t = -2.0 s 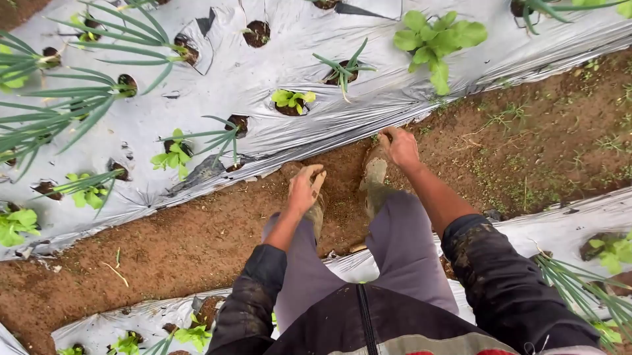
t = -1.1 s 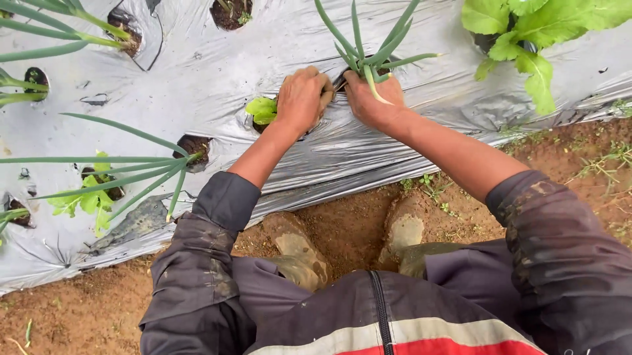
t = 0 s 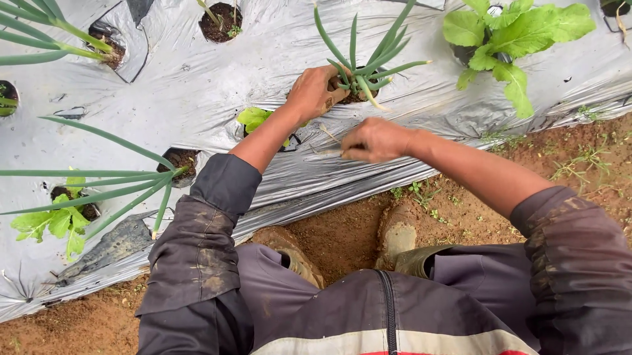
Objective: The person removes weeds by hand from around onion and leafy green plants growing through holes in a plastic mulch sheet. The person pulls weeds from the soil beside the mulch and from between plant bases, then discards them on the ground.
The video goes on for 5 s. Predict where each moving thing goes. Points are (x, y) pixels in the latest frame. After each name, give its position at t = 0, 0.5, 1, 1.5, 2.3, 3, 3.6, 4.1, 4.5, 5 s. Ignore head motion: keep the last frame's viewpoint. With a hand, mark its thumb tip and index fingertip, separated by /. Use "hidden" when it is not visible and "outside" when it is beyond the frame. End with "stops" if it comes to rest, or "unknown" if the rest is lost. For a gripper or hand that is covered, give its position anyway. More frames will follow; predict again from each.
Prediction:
bunch of wilted onion leaves: (368, 95) (368, 95) (368, 95) (368, 95) (368, 95) (366, 113) (370, 145) (381, 103) (375, 110) (380, 71)
left hand: (346, 93)/(350, 79) (346, 96)/(350, 80) (349, 95)/(351, 73) (350, 94)/(350, 70) (349, 104)/(351, 93) (340, 85)/(334, 84) (356, 82)/(348, 79) (350, 89)/(350, 69) (348, 93)/(351, 72) (348, 97)/(352, 74)
right hand: (343, 157)/(348, 161) (368, 66)/(366, 70) (365, 65)/(369, 66) (370, 59)/(368, 67) (368, 104)/(366, 98) (357, 92)/(359, 88) (361, 135)/(364, 133) (381, 104)/(375, 110) (364, 92)/(377, 93) (366, 72)/(363, 77)

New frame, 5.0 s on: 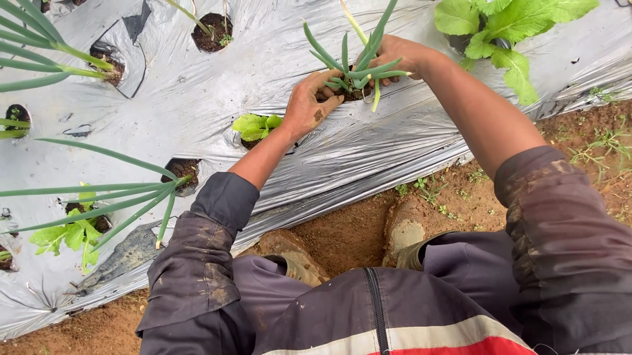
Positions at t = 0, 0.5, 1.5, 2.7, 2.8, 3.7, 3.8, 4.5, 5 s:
bunch of wilted onion leaves: (373, 69) (369, 81) (378, 92) outside outside hidden hidden outside outside
left hand: (340, 98)/(343, 75) (340, 98)/(341, 73) (341, 108)/(348, 103) outside outside outside outside outside outside/(309, 3)
right hand: (357, 71)/(355, 76) (371, 63)/(365, 60) (368, 91)/(383, 91) outside outside unknown

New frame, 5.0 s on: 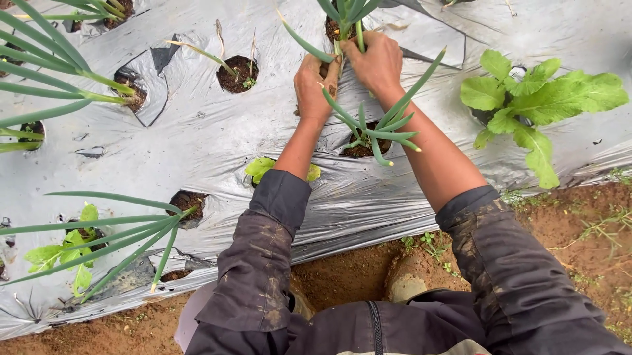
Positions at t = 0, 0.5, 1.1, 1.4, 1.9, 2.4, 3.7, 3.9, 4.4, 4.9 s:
bunch of wilted onion leaves: (359, 37) (356, 39) (357, 36) (359, 36) (350, 42) (333, 52) (259, 56) (238, 71) (240, 58) (252, 38)
left hand: (336, 57)/(337, 58) (349, 61)/(342, 74) (349, 67)/(342, 80) (351, 65)/(337, 80) (339, 86)/(342, 84) (249, 93)/(245, 93) (224, 87)/(219, 83) (227, 88)/(221, 82) (227, 88)/(221, 84) (230, 86)/(227, 85)
right hand: (344, 39)/(354, 49) (340, 45)/(357, 53) (346, 48)/(357, 50) (350, 45)/(361, 52) (340, 53)/(358, 57) (337, 68)/(348, 75) (254, 90)/(259, 88) (240, 90)/(252, 85) (246, 69)/(252, 64) (241, 51)/(245, 54)

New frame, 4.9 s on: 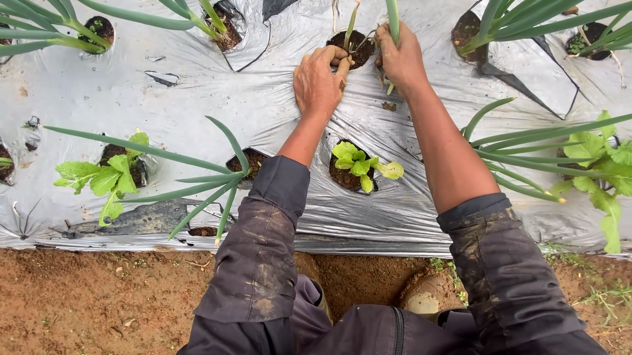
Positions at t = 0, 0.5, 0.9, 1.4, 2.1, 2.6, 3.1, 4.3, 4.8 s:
bunch of wilted onion leaves: (393, 22) (351, 24) (363, 25) (362, 31) (356, 32) (378, 25) (362, 30) (367, 32) (371, 31)
left hand: (348, 61)/(344, 60) (352, 60)/(347, 62) (346, 69)/(346, 71) (351, 65)/(342, 52) (350, 53)/(347, 49) (346, 51)/(344, 50) (338, 68)/(346, 43) (347, 53)/(350, 45) (349, 46)/(351, 40)
right hand: (376, 31)/(375, 35) (367, 49)/(350, 46) (369, 43)/(370, 44) (365, 48)/(370, 53) (361, 49)/(364, 56) (376, 36)/(381, 44) (363, 52)/(360, 45) (354, 44)/(351, 38) (358, 39)/(357, 39)

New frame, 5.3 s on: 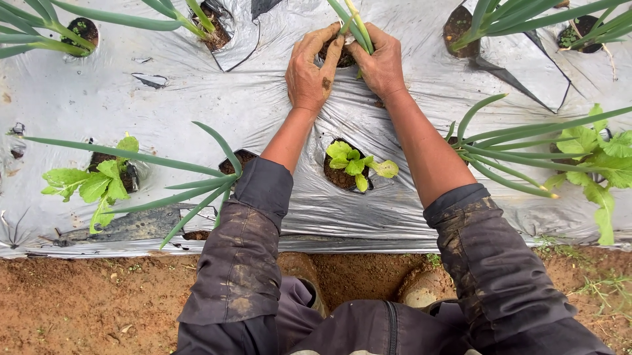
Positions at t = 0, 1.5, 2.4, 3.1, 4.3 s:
bunch of wilted onion leaves: (357, 28) (388, 35) (368, 35) (384, 36) (374, 27)
left hand: (338, 38)/(340, 26) (324, 18)/(318, 16) (331, 21)/(329, 27) (338, 52)/(335, 51) (334, 60)/(335, 43)
right hand: (350, 43)/(346, 39) (369, 43)/(365, 45) (366, 60)/(359, 70) (364, 60)/(372, 59) (358, 39)/(358, 41)

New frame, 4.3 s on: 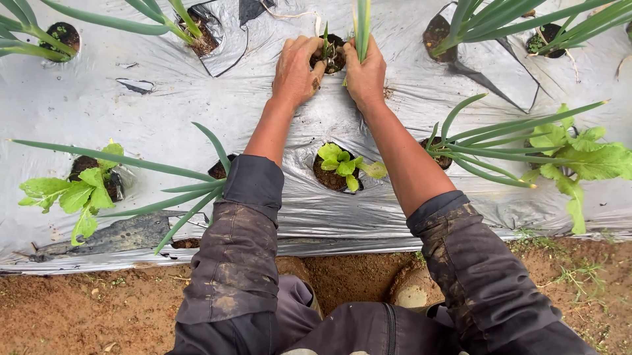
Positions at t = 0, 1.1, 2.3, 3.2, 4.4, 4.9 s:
bunch of wilted onion leaves: (362, 32) (331, 26) (338, 26) (332, 29) (356, 29) (346, 29)
left hand: (324, 64)/(324, 47) (325, 56)/(324, 54) (319, 60)/(323, 53) (310, 60)/(321, 50) (316, 52)/(325, 40) (306, 43)/(309, 40)
right hand: (347, 43)/(347, 45) (337, 44)/(339, 49) (337, 41)/(346, 45) (336, 60)/(342, 59) (345, 42)/(347, 47) (344, 47)/(348, 55)

